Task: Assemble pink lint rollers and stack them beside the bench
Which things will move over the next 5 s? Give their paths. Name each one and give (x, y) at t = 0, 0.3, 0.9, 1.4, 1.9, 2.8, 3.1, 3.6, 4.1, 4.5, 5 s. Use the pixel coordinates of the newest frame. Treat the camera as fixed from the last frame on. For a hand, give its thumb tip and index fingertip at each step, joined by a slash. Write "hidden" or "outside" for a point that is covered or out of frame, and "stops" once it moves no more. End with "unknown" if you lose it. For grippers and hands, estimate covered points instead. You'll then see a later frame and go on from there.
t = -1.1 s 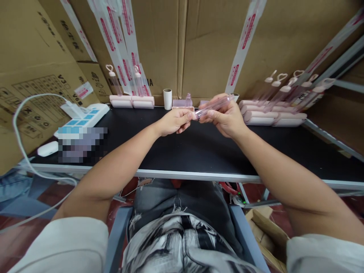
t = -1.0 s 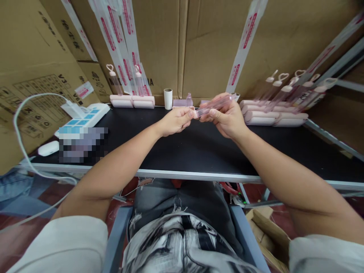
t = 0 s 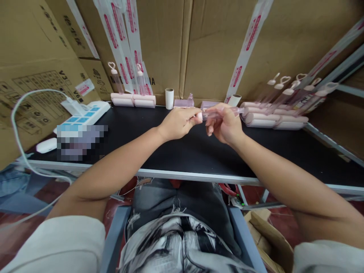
translucent purple handle: (220, 113) (201, 115) (187, 129) (187, 131) (194, 133) stops
pink heart-loop cap: (199, 118) (188, 117) hidden hidden hidden hidden hidden hidden hidden hidden hidden
white adhesive roll: (233, 102) (233, 102) (231, 105) (240, 98) (198, 112) (185, 108) (185, 108) (188, 126) (187, 126) (188, 125) (188, 123)
round pink end plug: hidden hidden (217, 116) (217, 116) hidden hidden (217, 114) (204, 113) (198, 117) (198, 115) hidden
left hand: (204, 119)/(201, 122) (195, 121)/(196, 116) (179, 130)/(177, 131) (184, 135)/(187, 126) (203, 124)/(201, 105) (197, 108)/(186, 106) (196, 105)/(186, 106) (200, 128)/(193, 124) (201, 130)/(194, 126) (201, 127)/(195, 121) (199, 120)/(193, 112)
right hand: (220, 102)/(209, 113) (204, 106)/(197, 117) (236, 107)/(236, 96) (242, 96)/(249, 95) (208, 103)/(208, 111) (214, 124)/(214, 120) (214, 116)/(209, 113) (205, 117)/(209, 119) (199, 121)/(200, 120) (206, 117)/(206, 101) (213, 115)/(209, 106)

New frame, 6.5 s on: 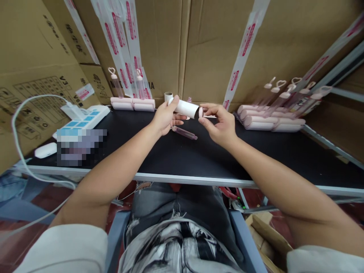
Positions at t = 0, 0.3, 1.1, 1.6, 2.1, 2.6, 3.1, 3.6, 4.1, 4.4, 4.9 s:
white adhesive roll: (185, 108) (193, 109) (191, 104) (188, 103) (182, 101) (185, 107) (192, 124) (194, 130) (197, 131) (194, 129) (195, 129)
round pink end plug: (201, 113) (207, 107) (204, 102) (199, 100) (193, 100) (194, 110) (195, 136) hidden hidden hidden hidden
pink roller frame: (208, 114) (208, 114) (208, 114) (210, 115) (211, 115) (214, 126) (202, 132) (205, 136) (207, 136) (204, 135) (205, 134)
left hand: (179, 89)/(182, 102) (183, 92)/(191, 108) (176, 91)/(191, 111) (173, 90)/(189, 110) (167, 86)/(182, 102) (172, 88)/(182, 104) (195, 103)/(194, 115) (203, 114)/(200, 122) (206, 127)/(201, 119) (201, 124)/(196, 115) (204, 121)/(195, 116)
right hand: (200, 119)/(206, 118) (205, 113)/(207, 113) (204, 120)/(209, 106) (197, 127)/(196, 115) (222, 119)/(220, 115) (218, 115)/(217, 113) (204, 119)/(207, 123) (204, 120)/(209, 129) (203, 122)/(201, 124) (205, 113)/(199, 117) (209, 107)/(199, 117)

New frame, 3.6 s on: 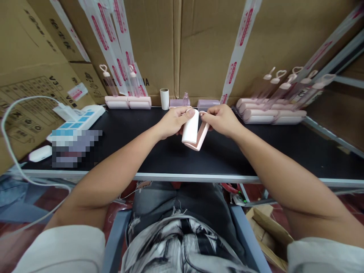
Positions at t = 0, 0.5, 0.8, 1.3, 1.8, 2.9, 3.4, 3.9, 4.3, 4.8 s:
translucent purple handle: hidden hidden hidden hidden hidden (183, 129) (194, 114) (189, 120) stops
white adhesive roll: (191, 127) (194, 128) (190, 126) (191, 125) (192, 130) (171, 105) (172, 111) (173, 114) (177, 115) (174, 115)
pink roller frame: (202, 133) (204, 133) (200, 132) (201, 130) (199, 134) (181, 105) (182, 113) (182, 117) stops
left hand: (199, 110)/(196, 119) (202, 123)/(197, 115) (197, 120)/(192, 112) (199, 117)/(191, 113) (200, 131)/(199, 103) (180, 99)/(171, 88) (178, 109)/(181, 96) (181, 112)/(184, 99) (188, 118)/(185, 101) (186, 114)/(183, 101)
right hand: (200, 116)/(206, 125) (200, 118)/(198, 120) (201, 109)/(196, 114) (204, 103)/(195, 114) (205, 105)/(196, 112) (188, 134)/(189, 131) (193, 120)/(189, 115) (190, 125)/(184, 121) stops

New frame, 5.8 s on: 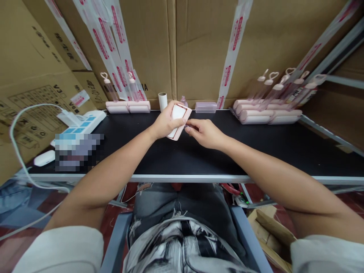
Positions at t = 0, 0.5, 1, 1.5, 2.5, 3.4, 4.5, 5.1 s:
translucent purple handle: (187, 125) (188, 123) (185, 104) (176, 105) (178, 111) (179, 112) (264, 59) (292, 90)
pink heart-loop cap: hidden hidden hidden hidden hidden hidden (285, 31) (311, 73)
white adhesive roll: (176, 120) (176, 119) (199, 80) (192, 87) (197, 103) (197, 102) (236, 96) (267, 115)
pink roller frame: (183, 124) (183, 122) (192, 93) (184, 95) (188, 107) (189, 107) (244, 90) (272, 110)
translucent purple roller cover: (206, 107) (206, 107) (206, 107) (207, 108) (209, 94) (205, 97) (234, 97) (265, 116)
left hand: (188, 123)/(182, 108) (181, 108)/(178, 99) (194, 114)/(190, 113) (184, 109)/(172, 114) (183, 118)/(175, 120) (183, 118)/(176, 120) (166, 98)/(167, 98) (170, 103)/(170, 105)
right hand: (186, 129)/(186, 134) (183, 126)/(187, 128) (190, 117)/(187, 103) (208, 113)/(212, 102) (222, 87)/(207, 98) (215, 92)/(204, 102) (242, 88)/(243, 82) unknown

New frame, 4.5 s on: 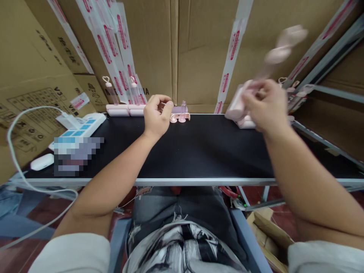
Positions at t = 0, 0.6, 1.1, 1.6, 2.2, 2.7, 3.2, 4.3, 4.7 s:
translucent purple handle: (264, 72) (288, 99) (300, 112) stops
pink heart-loop cap: (283, 49) (304, 85) (314, 101) stops
white adhesive roll: (238, 103) (266, 120) (283, 130) stops
pink roller frame: (246, 99) (271, 116) (285, 126) stops
translucent purple roller cover: (236, 104) (264, 121) (282, 132) stops
translucent purple handle: (184, 106) (184, 106) (184, 106) (184, 106) (165, 105) (165, 110) (179, 121) (183, 134) (181, 136)
pink heart-loop cap: hidden hidden hidden hidden hidden (178, 107) (188, 122) (187, 134) (188, 136)
left hand: (169, 102)/(170, 103) (173, 108)/(173, 110) (170, 105)/(171, 107) (164, 109)/(165, 109) (177, 108)/(176, 101) (170, 115)/(167, 112) (185, 126)/(185, 124) (188, 137)/(183, 134) (184, 141)/(180, 138)

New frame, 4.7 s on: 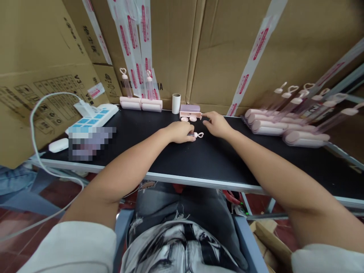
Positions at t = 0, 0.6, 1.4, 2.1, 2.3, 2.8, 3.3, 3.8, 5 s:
translucent purple handle: (191, 134) (183, 136) stops
white adhesive roll: (176, 104) (176, 104) (175, 103) (175, 91) (175, 93) (165, 93) (169, 95) (171, 93) (167, 88)
round pink end plug: (184, 119) (175, 111) (163, 99) (165, 98) hidden hidden hidden hidden hidden
round pink end plug: (193, 118) (193, 118) (193, 118) (193, 118) (193, 118) (179, 119) (177, 109) (171, 86) (168, 81)
left hand: (194, 139)/(190, 136) (182, 117)/(179, 118) (158, 84)/(166, 95) (158, 81)/(169, 95) (158, 82)/(169, 96) (154, 81)/(161, 94) (156, 81)/(163, 96) (160, 82)/(168, 98) (152, 78)/(170, 94)
right hand: (204, 121)/(199, 117) (193, 121)/(191, 122) (178, 97)/(178, 96) (185, 83)/(190, 92) (184, 87)/(189, 95) (183, 113)/(183, 114) (185, 127)/(185, 125) (184, 83)/(186, 90) (184, 93)/(193, 65)

